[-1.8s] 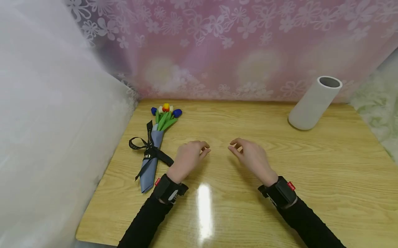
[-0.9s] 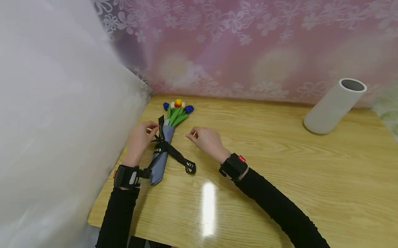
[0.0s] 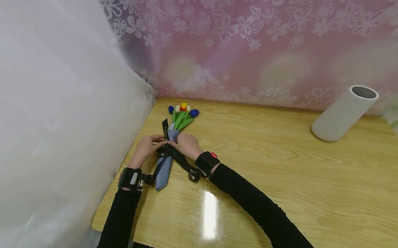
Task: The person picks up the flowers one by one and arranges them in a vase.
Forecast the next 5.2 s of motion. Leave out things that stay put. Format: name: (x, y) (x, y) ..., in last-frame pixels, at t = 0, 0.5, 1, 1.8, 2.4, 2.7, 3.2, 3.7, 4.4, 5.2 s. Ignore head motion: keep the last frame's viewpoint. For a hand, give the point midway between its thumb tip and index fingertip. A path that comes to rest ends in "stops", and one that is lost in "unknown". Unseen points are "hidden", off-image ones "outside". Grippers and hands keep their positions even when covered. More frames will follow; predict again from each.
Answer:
tulip bouquet in blue wrapping: (172, 142) (172, 142) (176, 143) (189, 145) (203, 146) (209, 146) (224, 146) (235, 148) (243, 150) (242, 148)
black ribbon with lettering: (167, 149) (168, 149) (172, 151) (185, 153) (199, 154) (206, 154) (220, 155) (232, 156) (242, 159) (242, 157)
left hand: (169, 138) (170, 139) (174, 140) (187, 142) (201, 142) (208, 143) (222, 143) (234, 145) (242, 147) (241, 133)
right hand: (177, 145) (177, 145) (181, 146) (194, 148) (208, 149) (214, 149) (227, 149) (239, 151) (247, 152) (249, 153)

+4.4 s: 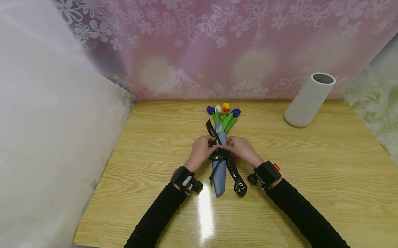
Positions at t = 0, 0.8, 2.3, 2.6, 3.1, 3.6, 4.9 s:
tulip bouquet in blue wrapping: (221, 145) (216, 139) stops
left hand: (220, 142) (217, 128) (206, 134) (196, 131) (194, 128) (214, 137) (177, 126)
right hand: (226, 147) (227, 148) (231, 154) (240, 152) (241, 144) (230, 154) (247, 151)

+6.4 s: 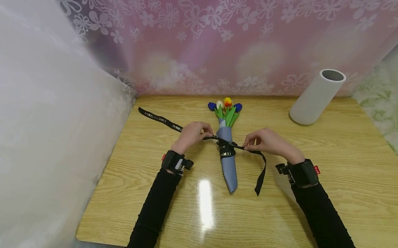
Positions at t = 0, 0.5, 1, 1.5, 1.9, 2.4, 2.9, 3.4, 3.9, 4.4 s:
black ribbon with lettering: (226, 145) (221, 144) (216, 145) stops
left hand: (215, 135) (204, 132) (188, 127) (213, 136) (218, 144) (210, 143) (224, 140) (205, 137) (217, 137) (197, 131)
right hand: (247, 149) (266, 144) (276, 140) (237, 137) (223, 145) (232, 144) (230, 143) (240, 144) (224, 138) (247, 134)

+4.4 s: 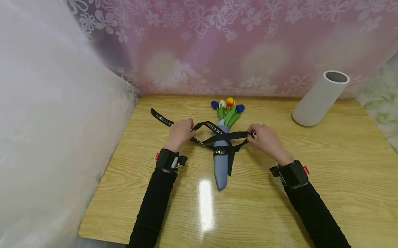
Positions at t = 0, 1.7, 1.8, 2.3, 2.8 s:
left hand: (199, 130) (196, 153) (188, 154) (179, 143) (232, 152)
right hand: (249, 135) (260, 149) (267, 150) (276, 144) (234, 152)

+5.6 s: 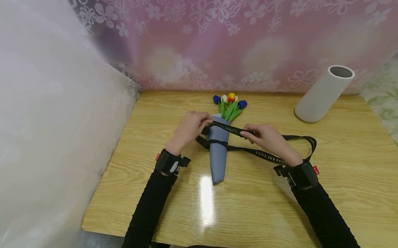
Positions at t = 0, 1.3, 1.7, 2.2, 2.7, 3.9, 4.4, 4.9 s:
left hand: (216, 122) (187, 125) (218, 144) (219, 133) (221, 141) (219, 132) (216, 131) (216, 121)
right hand: (243, 136) (218, 143) (224, 139) (221, 138) (221, 136) stops

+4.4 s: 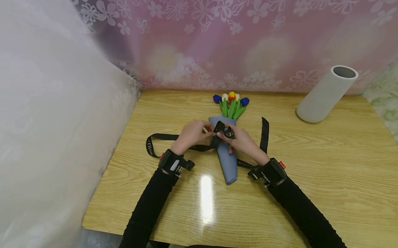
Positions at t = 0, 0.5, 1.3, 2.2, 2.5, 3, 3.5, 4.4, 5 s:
black ribbon with lettering: (220, 136) (217, 138) (214, 136) (216, 136) (215, 137) (219, 137) (215, 135) (251, 146) hidden
left hand: (217, 131) (218, 121) (213, 116) (214, 127) (216, 111) (221, 126) (224, 118) (234, 149) (233, 132)
right hand: (222, 132) (223, 134) (217, 134) (222, 130) (218, 132) (227, 124) (223, 124) (311, 122) unknown

